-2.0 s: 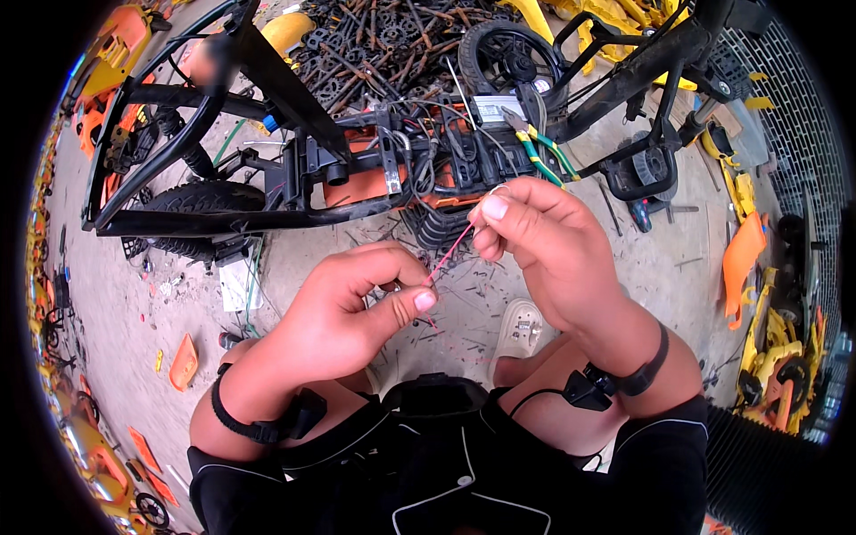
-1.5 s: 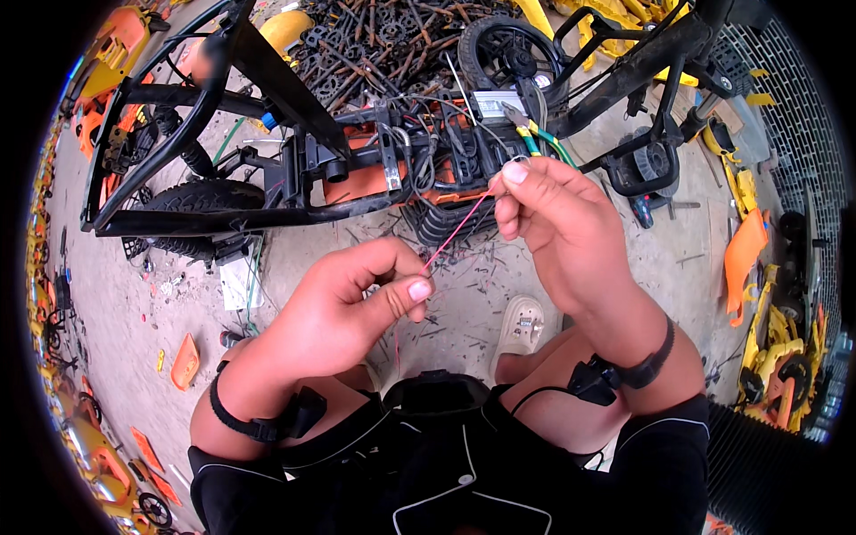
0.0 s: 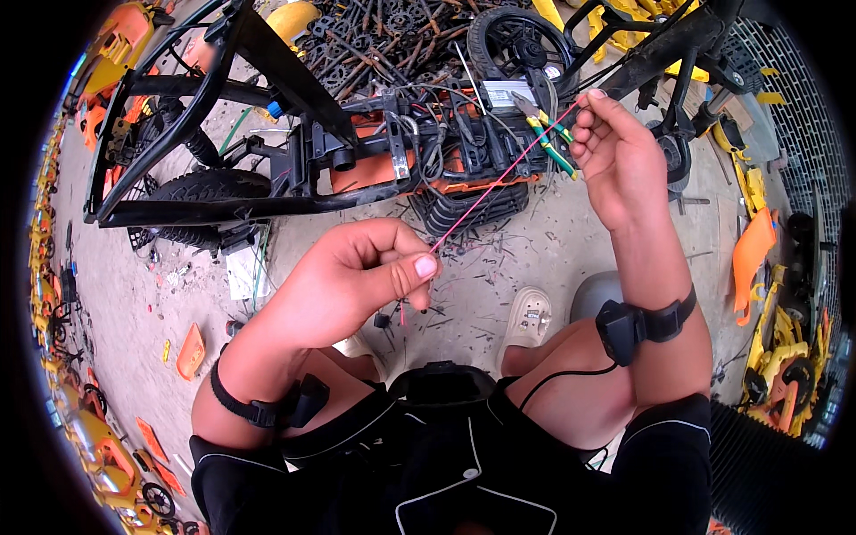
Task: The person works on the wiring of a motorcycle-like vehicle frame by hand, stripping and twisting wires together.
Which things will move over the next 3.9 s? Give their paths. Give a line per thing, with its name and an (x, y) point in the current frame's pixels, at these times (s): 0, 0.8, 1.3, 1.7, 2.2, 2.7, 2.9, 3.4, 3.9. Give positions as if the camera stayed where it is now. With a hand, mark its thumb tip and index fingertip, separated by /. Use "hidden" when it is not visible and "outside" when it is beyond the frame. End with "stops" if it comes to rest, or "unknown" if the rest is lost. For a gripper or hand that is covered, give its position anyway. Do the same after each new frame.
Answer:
thin red wire with bare end: (492, 186) (508, 183) (513, 185) (503, 181) (500, 182) (497, 181) stops
left hand: (432, 263)/(431, 276) (435, 272)/(430, 284) (436, 288)/(428, 297) (423, 282)/(409, 283) (417, 285)/(405, 287) (417, 281)/(403, 280) stops

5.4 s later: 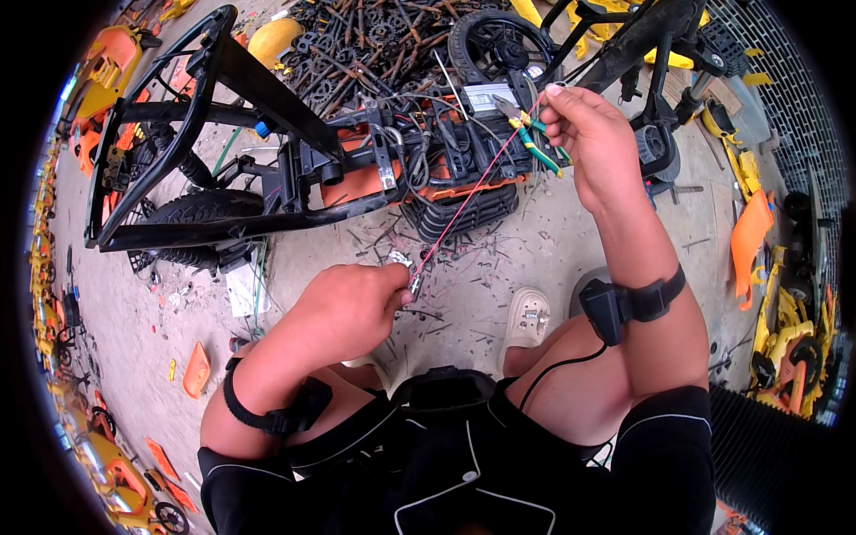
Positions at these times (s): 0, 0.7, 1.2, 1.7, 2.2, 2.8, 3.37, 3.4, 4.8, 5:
thin red wire with bare end: (475, 189) (484, 197) (485, 196) (478, 193) (477, 190) (479, 191) (460, 170) (454, 174) (408, 231) (408, 230)
left hand: (405, 296)/(394, 294) (396, 317)/(403, 314) (398, 317)/(401, 313) (408, 309)/(398, 305) (405, 305)/(399, 300) (404, 307)/(394, 303) (409, 260)/(412, 227) (410, 257)/(411, 216) (411, 243)/(427, 228) (413, 245)/(426, 232)
right hand: (553, 91)/(542, 101) (552, 87)/(541, 102) (556, 90)/(545, 103) (543, 90)/(532, 100) (546, 90)/(536, 99) (562, 84)/(549, 92) (482, 139)/(481, 147) (471, 151)/(471, 157) (414, 223)/(418, 224) (417, 223)/(423, 217)

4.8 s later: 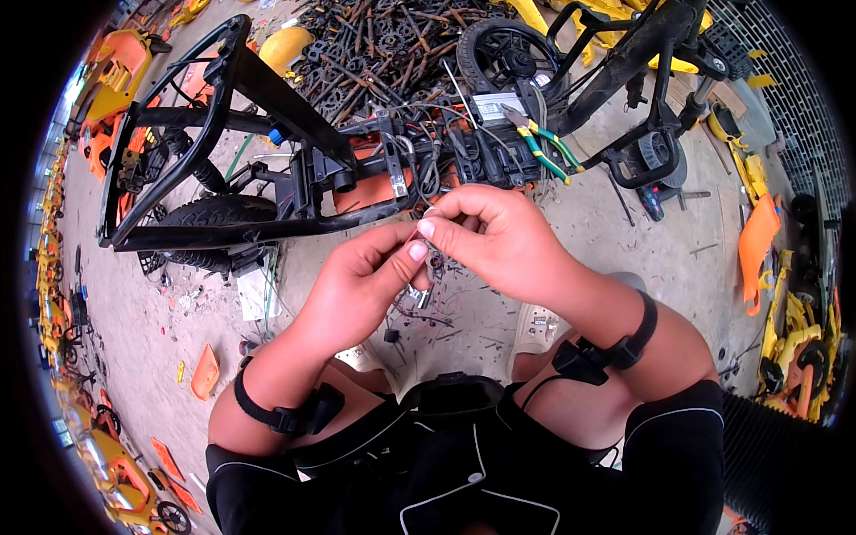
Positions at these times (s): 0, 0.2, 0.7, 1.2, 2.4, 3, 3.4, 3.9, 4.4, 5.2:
left hand: (422, 248)/(438, 234) (424, 250)/(437, 238) (422, 252)/(436, 250) (421, 248)/(425, 248) (421, 249)/(423, 253) stops
right hand: (426, 229)/(429, 230) (428, 229)/(434, 223) (431, 221)/(435, 218) (432, 226)/(435, 227) (433, 223)/(433, 220) (446, 203)/(434, 204) (441, 225)/(433, 220) (446, 223)/(439, 210) (449, 227)/(446, 209) (446, 236)/(451, 225)

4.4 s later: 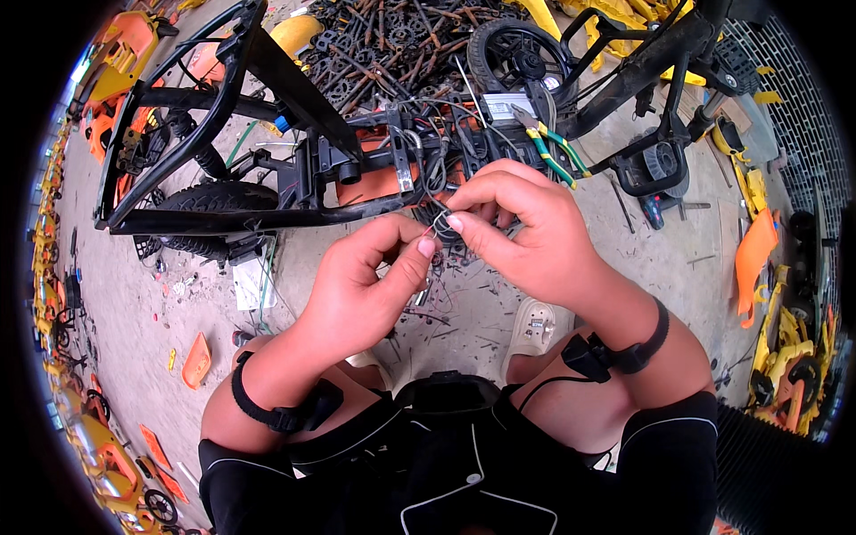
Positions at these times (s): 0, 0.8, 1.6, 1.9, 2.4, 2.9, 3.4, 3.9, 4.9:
thin red wire with bare end: (431, 230) (433, 235) (429, 234) (431, 236) (433, 237) (435, 235) (436, 235) (436, 237) (430, 252)
right hand: (462, 225)/(459, 206) (457, 234)/(463, 223) (462, 237)/(460, 221) (458, 230)/(460, 215) (456, 235)/(452, 220) (450, 221)/(449, 211) (449, 226)/(444, 207) (446, 227)/(444, 212) (468, 260)/(451, 247)

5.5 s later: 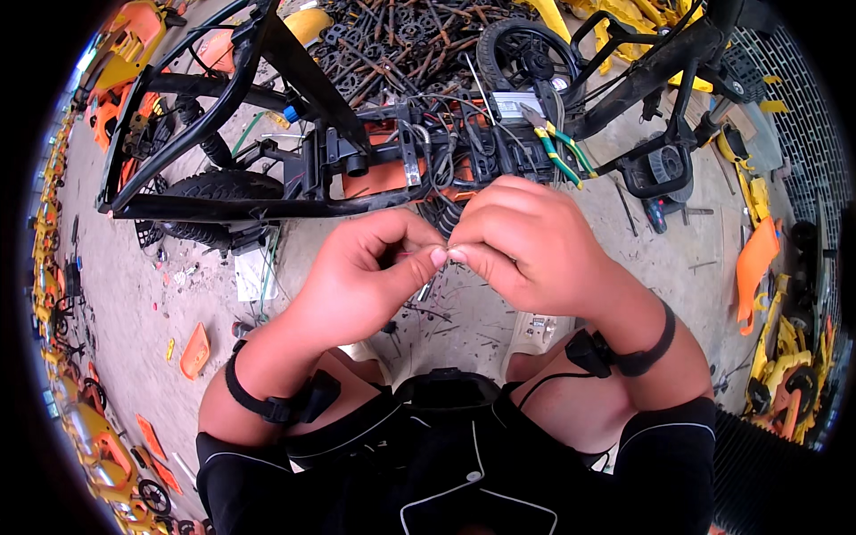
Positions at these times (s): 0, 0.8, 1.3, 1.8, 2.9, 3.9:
left hand: (440, 257)/(439, 258) (432, 251)/(430, 251) (434, 261)/(432, 253) (425, 253)/(424, 247) (421, 259)/(429, 243) (436, 252)/(440, 248)
right hand: (463, 254)/(468, 245) (466, 263)/(451, 224) (452, 247)/(456, 240) (456, 235)/(454, 222) (454, 229)/(455, 244) (455, 248)/(450, 231)

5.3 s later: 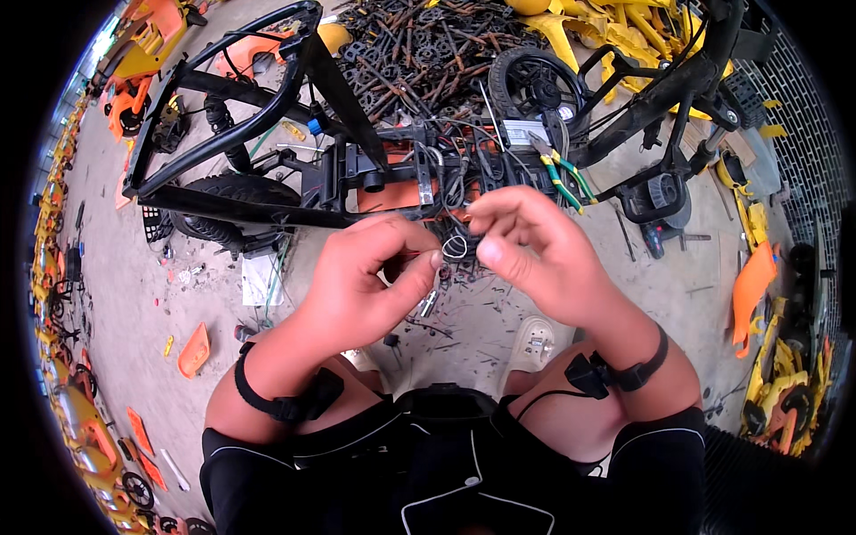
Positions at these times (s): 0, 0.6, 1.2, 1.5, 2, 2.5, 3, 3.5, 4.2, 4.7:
thin red wire with bare end: (444, 251) (455, 266) (453, 260) (447, 264) (446, 261) (445, 257) (448, 268) (453, 261) (448, 248) (445, 255)
left hand: (436, 265)/(432, 260) (445, 276)/(444, 272) (436, 275)/(442, 260) (438, 270)/(434, 268) (443, 273)/(438, 268) (433, 272)/(433, 260) (444, 277)/(440, 277) (432, 279)/(440, 269) stops
right hand: (477, 255)/(474, 227) (464, 275)/(472, 263) (470, 253)/(466, 252) (472, 283)/(466, 236) (459, 266)/(466, 259) (465, 256)/(460, 248) (461, 280)/(465, 262) (461, 256)/(463, 270) (465, 247)/(461, 241) (466, 256)/(471, 245)

